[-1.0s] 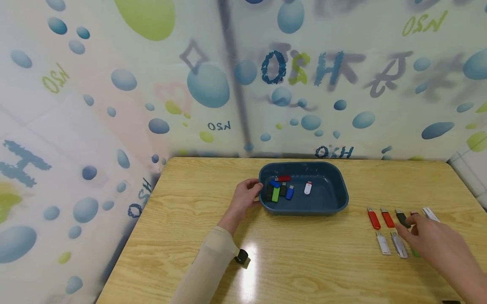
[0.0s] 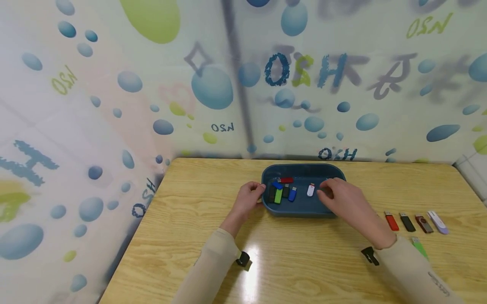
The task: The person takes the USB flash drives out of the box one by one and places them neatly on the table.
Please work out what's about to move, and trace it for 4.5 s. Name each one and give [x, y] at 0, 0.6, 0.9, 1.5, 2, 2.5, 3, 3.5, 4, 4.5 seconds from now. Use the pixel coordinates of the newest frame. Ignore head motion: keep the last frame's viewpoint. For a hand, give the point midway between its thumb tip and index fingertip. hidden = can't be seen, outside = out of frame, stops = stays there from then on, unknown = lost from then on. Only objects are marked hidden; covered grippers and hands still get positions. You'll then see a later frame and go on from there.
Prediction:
white and red USB flash drive: [310, 190] [311, 189] [310, 188] [308, 187] [308, 186] [308, 186] [310, 185] [315, 181] [329, 182] [350, 186]
right hand: [317, 193] [309, 192] [306, 193] [304, 191] [307, 191] [307, 191] [307, 191] [311, 184] [326, 186] [344, 190]

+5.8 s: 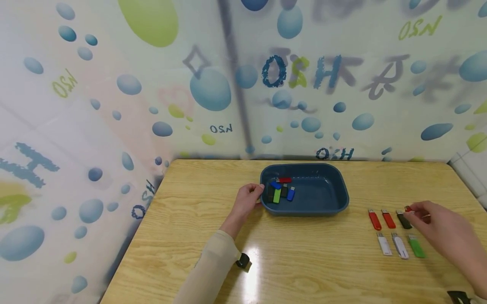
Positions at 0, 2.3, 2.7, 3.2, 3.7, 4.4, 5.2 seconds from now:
white and red USB flash drive: [409, 209] hidden [433, 248] stops

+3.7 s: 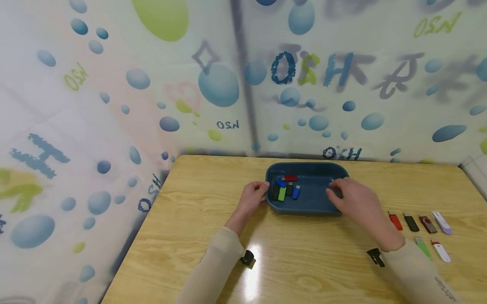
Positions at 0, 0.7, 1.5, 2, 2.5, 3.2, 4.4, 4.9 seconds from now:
blue USB flash drive: [296, 193] [296, 193] [298, 189] [298, 189] [301, 188] [321, 184] [375, 196] [403, 205]
right hand: [325, 192] [298, 192] [298, 194] [296, 194] [299, 193] [314, 186] [366, 197] [396, 207]

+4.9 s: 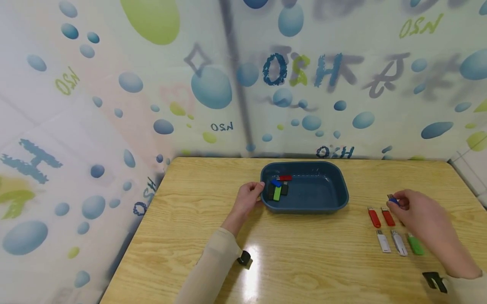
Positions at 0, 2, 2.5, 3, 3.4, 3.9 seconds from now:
blue USB flash drive: [394, 201] hidden hidden hidden [447, 245] [447, 245]
left hand: [260, 185] [259, 186] [260, 186] [256, 181] [264, 171] [276, 188]

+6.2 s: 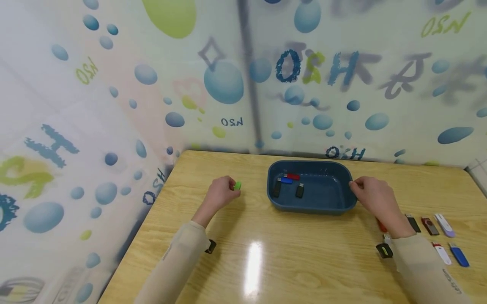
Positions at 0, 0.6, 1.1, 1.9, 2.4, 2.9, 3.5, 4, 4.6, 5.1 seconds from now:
lime green USB flash drive: [237, 186] [234, 192] [233, 193] [231, 198] stops
left hand: [233, 189] [228, 194] [228, 199] [233, 181] [263, 172] [291, 176] [300, 184] [300, 188] stops

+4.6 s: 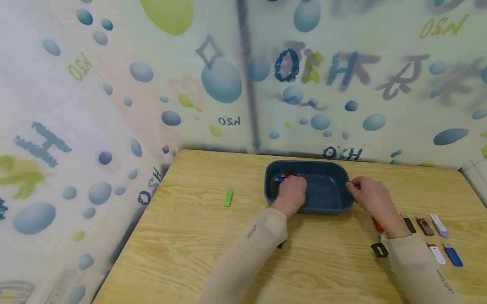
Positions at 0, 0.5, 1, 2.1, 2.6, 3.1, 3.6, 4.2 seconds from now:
black USB flash drive: hidden [304, 188] [299, 180] [250, 173] [227, 180] [220, 190] [218, 194] [218, 195]
left hand: [298, 189] [297, 189] [294, 183] [248, 174] [225, 181] [217, 192] [214, 197] [213, 201]

